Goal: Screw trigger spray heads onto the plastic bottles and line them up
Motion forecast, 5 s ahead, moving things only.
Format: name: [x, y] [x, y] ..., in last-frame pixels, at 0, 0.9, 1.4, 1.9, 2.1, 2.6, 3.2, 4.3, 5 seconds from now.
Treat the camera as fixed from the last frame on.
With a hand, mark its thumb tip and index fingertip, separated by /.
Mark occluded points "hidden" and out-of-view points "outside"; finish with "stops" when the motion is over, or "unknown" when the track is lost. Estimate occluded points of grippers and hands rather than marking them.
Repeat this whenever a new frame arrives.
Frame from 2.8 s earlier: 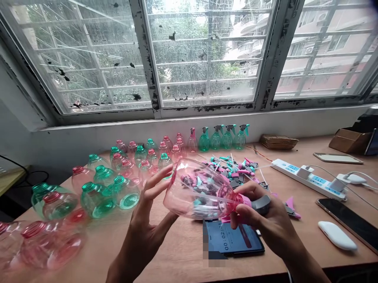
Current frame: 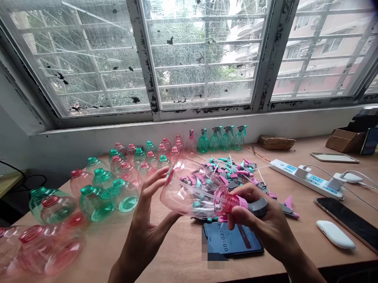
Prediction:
pink plastic bottle: [193, 189] [196, 190] [193, 195] [199, 188] [196, 192] [196, 193] [196, 191] [200, 192] [196, 192]
left hand: [182, 208]/[170, 181] [176, 208]/[170, 183] [179, 209]/[170, 181] [182, 212]/[174, 182] [184, 213]/[174, 188] [181, 212]/[175, 186] [176, 204]/[175, 177] [181, 212]/[176, 184] [183, 210]/[175, 183]
right hand: [227, 207]/[231, 204] [231, 203]/[232, 201] [227, 206]/[229, 205] [230, 198]/[232, 200] [228, 199]/[230, 198] [228, 201]/[231, 200] [224, 210]/[231, 202] [231, 199]/[233, 200] [230, 204]/[234, 203]

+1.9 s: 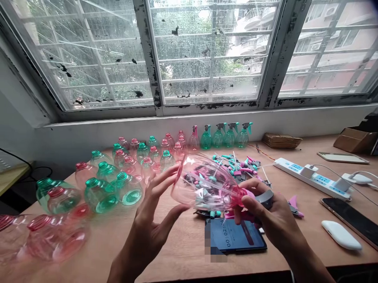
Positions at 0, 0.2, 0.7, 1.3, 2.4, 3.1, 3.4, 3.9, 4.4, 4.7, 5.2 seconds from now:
pink and grey trigger spray head: [257, 200] [255, 203] [255, 203] [255, 205] [257, 203] [257, 204] [257, 203] [256, 204] [257, 204] [260, 203] [266, 206]
left hand: [186, 207]/[179, 177] [188, 208]/[178, 183] [186, 207]/[179, 181] [180, 199]/[180, 172] [185, 207]/[181, 179] [187, 205]/[180, 178] [191, 212]/[181, 179] [191, 213]/[179, 181] [191, 209]/[179, 178] [187, 200]/[180, 169] [191, 206]/[177, 173]
right hand: [236, 194]/[237, 197] [233, 196]/[235, 195] [233, 198]/[236, 197] [230, 206]/[236, 199] [238, 196]/[238, 197] [236, 201]/[239, 200] [236, 200]/[238, 200] [235, 200]/[238, 199] [234, 201]/[237, 198] [238, 198]/[240, 198] [239, 208]/[243, 201]

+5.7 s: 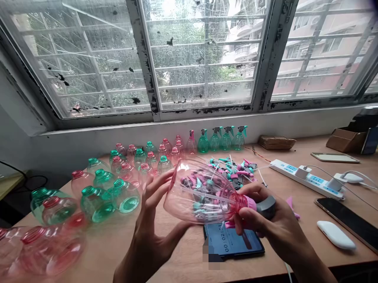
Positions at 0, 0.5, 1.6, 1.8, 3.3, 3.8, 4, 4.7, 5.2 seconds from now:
pink and grey trigger spray head: [259, 208] [256, 208] [253, 207] [254, 205] [253, 206] [255, 205] [251, 203] [250, 206] [253, 206]
left hand: [188, 215]/[173, 184] [190, 217]/[174, 185] [182, 209]/[174, 184] [178, 205]/[173, 181] [186, 209]/[173, 179] [187, 211]/[176, 181] [188, 208]/[176, 181] [186, 220]/[174, 186] [186, 216]/[178, 185]

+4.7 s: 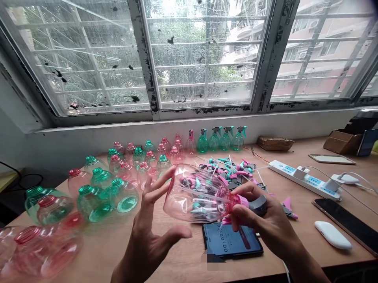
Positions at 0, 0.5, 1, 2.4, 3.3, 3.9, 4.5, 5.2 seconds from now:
pink plastic bottle: [196, 195] [199, 192] [198, 195] [201, 197] [197, 196] [194, 198] [185, 207] [211, 185]
pink and grey trigger spray head: [251, 206] [253, 206] [255, 207] [257, 206] [251, 211] [238, 218] [236, 226] [245, 172]
left hand: [186, 220]/[174, 185] [186, 216]/[178, 184] [188, 218]/[176, 183] [186, 221]/[176, 191] [181, 213]/[175, 187] [182, 224]/[176, 190] [159, 209]/[169, 175] [202, 204]/[198, 182]
right hand: [230, 203]/[233, 202] [233, 200]/[235, 199] [232, 205]/[235, 202] [237, 201]/[237, 199] [237, 203]/[236, 204] [225, 193]/[226, 214] [213, 225]/[222, 213] [241, 174]/[240, 174]

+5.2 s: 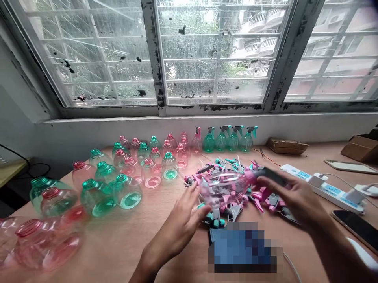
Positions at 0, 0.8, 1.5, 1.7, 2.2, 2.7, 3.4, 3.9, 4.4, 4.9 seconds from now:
pink plastic bottle: [223, 189] [255, 149] [268, 149] stops
pink and grey trigger spray head: [265, 178] [262, 134] [272, 135] stops
green plastic bottle: [128, 192] [128, 192] [158, 206] [163, 209] [167, 200] [185, 199] [198, 223] [204, 216] [213, 201] [211, 208]
teal and grey trigger spray head: hidden hidden hidden hidden [249, 162] [305, 180] [340, 267] [272, 236] [287, 235] [288, 237]
left hand: [211, 208]/[207, 184] [152, 194]/[155, 193] [165, 202]/[154, 182] [171, 206]/[157, 186] [178, 203]/[164, 184] [200, 214]/[178, 178] [211, 240]/[207, 210] [214, 248]/[169, 184] [202, 228]/[179, 180] [196, 229]/[186, 197]
right hand: [256, 178]/[254, 179] [261, 136]/[265, 133] [253, 170]/[251, 164] [243, 175]/[242, 170] [242, 158]/[243, 153] [299, 182]/[296, 165] [317, 274]/[306, 223] [252, 248]/[247, 224] [249, 236]/[254, 216] [253, 242]/[256, 221]

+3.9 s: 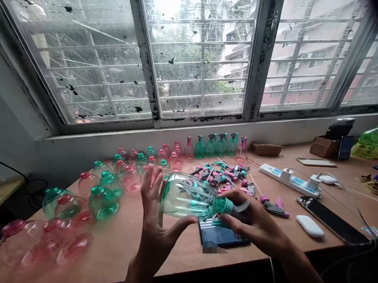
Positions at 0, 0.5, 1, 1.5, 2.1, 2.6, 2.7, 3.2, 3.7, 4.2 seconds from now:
green plastic bottle: [187, 197] [193, 187] [191, 192] [193, 189] [198, 186] [194, 185] [192, 188] [192, 188] [190, 190] [194, 189]
teal and grey trigger spray head: [233, 208] [240, 204] [240, 205] [241, 202] [246, 198] [239, 198] [238, 202] [239, 202] [238, 203] [242, 200]
left hand: [193, 214]/[162, 174] [186, 205]/[170, 175] [181, 203]/[174, 185] [181, 203]/[175, 180] [183, 204]/[177, 179] [184, 201]/[176, 175] [185, 203]/[175, 176] [181, 204]/[174, 179] [179, 203]/[173, 183] [182, 205]/[176, 185]
right hand: [220, 216]/[218, 203] [217, 208]/[223, 197] [219, 211]/[223, 199] [220, 207]/[224, 198] [224, 201]/[227, 194] [220, 198]/[225, 194] [217, 204]/[222, 196] [221, 205]/[227, 198] [217, 208]/[224, 198] [222, 201]/[226, 196]

